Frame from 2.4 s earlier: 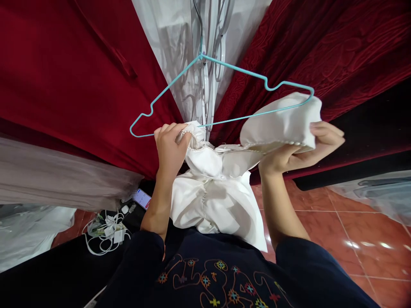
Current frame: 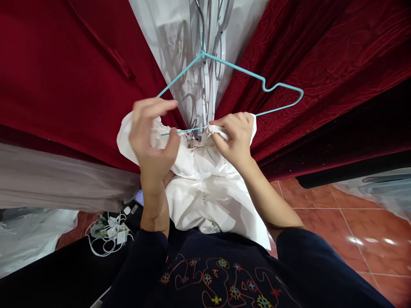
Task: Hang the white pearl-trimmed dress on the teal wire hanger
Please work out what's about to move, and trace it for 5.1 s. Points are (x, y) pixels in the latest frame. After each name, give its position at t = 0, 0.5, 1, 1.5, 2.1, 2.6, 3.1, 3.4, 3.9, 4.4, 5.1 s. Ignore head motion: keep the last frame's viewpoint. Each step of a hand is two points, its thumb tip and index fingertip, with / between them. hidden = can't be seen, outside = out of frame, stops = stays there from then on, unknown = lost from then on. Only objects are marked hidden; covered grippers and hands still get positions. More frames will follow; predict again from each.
left hand: (171, 128)/(178, 106) (197, 132)/(210, 129) (193, 136)/(210, 130) (193, 136)/(208, 128) (192, 132)/(198, 123) (143, 125)/(151, 105) (120, 131)/(119, 125) (162, 153)/(167, 147) (173, 135)/(183, 125) (174, 138)/(186, 127) (177, 140)/(191, 129)
right hand: (211, 131)/(211, 129) (242, 140)/(242, 138) (315, 75)/(354, 60) (269, 89)/(277, 72) (205, 131)/(204, 132) (208, 130)/(205, 131) (203, 131)/(201, 133) (201, 129)/(198, 131) (204, 132)/(198, 130) (252, 102)/(261, 84) (283, 91)/(274, 86)

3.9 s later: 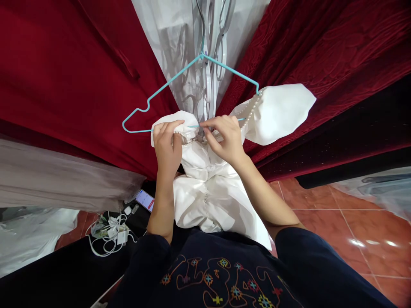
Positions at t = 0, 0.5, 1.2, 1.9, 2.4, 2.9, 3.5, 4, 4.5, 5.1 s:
left hand: (175, 134)/(185, 124) (176, 137)/(187, 126) (179, 139)/(192, 128) (176, 140)/(190, 129) (180, 139)/(193, 129) (182, 137)/(195, 127) (179, 141)/(190, 132) (153, 138)/(153, 135) (110, 137)/(108, 127) (156, 116)/(163, 111)
right hand: (205, 131)/(200, 129) (252, 102)/(260, 84) (281, 91)/(273, 86) (287, 73)/(282, 72) (337, 93)/(338, 82) (296, 137)/(276, 124) (215, 127)/(210, 128) (212, 127)/(211, 130) (216, 127)/(215, 129) (216, 128)/(214, 131)

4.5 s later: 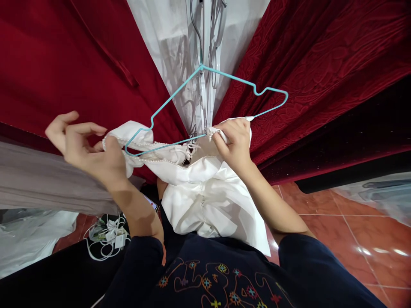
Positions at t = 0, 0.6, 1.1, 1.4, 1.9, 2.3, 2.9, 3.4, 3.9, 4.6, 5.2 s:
white pearl-trimmed dress: (209, 187) (207, 188) (206, 188) (206, 188) (207, 189) (207, 188) (208, 186) (211, 178) (210, 179) stops
left hand: (110, 142)/(108, 133) (153, 123)/(160, 117) (153, 133)/(152, 132) (153, 142)/(162, 131) (157, 149)/(162, 146) (175, 145)/(183, 140) (190, 141)/(205, 129) (190, 143)/(206, 130) (188, 144)/(205, 132) stops
right hand: (212, 132)/(211, 135) (212, 133)/(210, 136) (212, 132)/(210, 136) (212, 133)/(211, 135) (212, 133)/(211, 136) (211, 133)/(210, 135) (230, 147)/(231, 145) (322, 84)/(328, 85) (307, 87)/(315, 86) (290, 102)/(296, 98) (254, 97)/(254, 91)

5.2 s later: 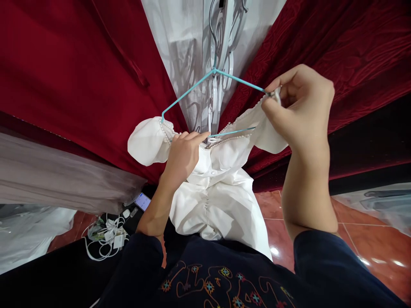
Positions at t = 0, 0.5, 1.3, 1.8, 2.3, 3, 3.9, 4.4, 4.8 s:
left hand: (196, 143)/(211, 134) (204, 141)/(210, 135) (152, 130)/(158, 115) (130, 140)/(131, 133) (178, 153)/(183, 149) (188, 143)/(197, 135) (189, 144)/(200, 136) (188, 143)/(199, 136) (165, 155)/(171, 152)
right hand: (266, 100)/(268, 94) (210, 145)/(206, 134) (211, 139)/(206, 139) (211, 143)/(204, 138) (212, 143)/(203, 138) (261, 116)/(279, 88) (350, 113)/(327, 113) (234, 140)/(223, 131) (227, 138)/(220, 137)

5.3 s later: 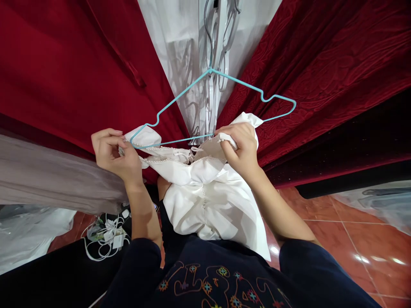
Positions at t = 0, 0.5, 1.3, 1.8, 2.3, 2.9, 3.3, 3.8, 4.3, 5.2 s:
left hand: (121, 142)/(128, 148) (127, 126)/(131, 124) (185, 131)/(192, 132) (198, 137)/(211, 134) (199, 138)/(212, 136) (196, 139)/(209, 137) (196, 139)/(209, 136) (197, 138)/(208, 135) (198, 138)/(205, 134) (128, 126)/(133, 114)
right hand: (223, 139)/(216, 138) (222, 141)/(216, 140) (223, 141)/(217, 139) (227, 154)/(221, 148) (290, 111)/(299, 115) (300, 91)/(305, 95) (261, 95)/(274, 101) (212, 136)/(213, 134) (210, 136)/(210, 136) (210, 136)/(211, 137)

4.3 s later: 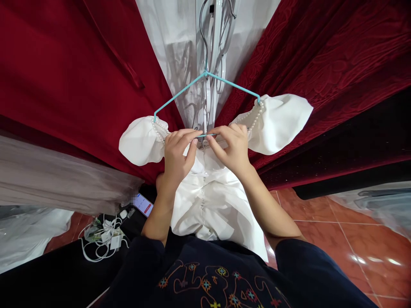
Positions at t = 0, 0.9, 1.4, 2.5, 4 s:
left hand: (196, 140)/(203, 135) (126, 127)/(131, 115) (137, 119)/(143, 119) (148, 153)/(150, 150) (175, 145)/(188, 139)
right hand: (207, 137)/(208, 138) (207, 137)/(209, 138) (209, 138)/(211, 138) (203, 137)/(206, 138) (272, 100)/(267, 92)

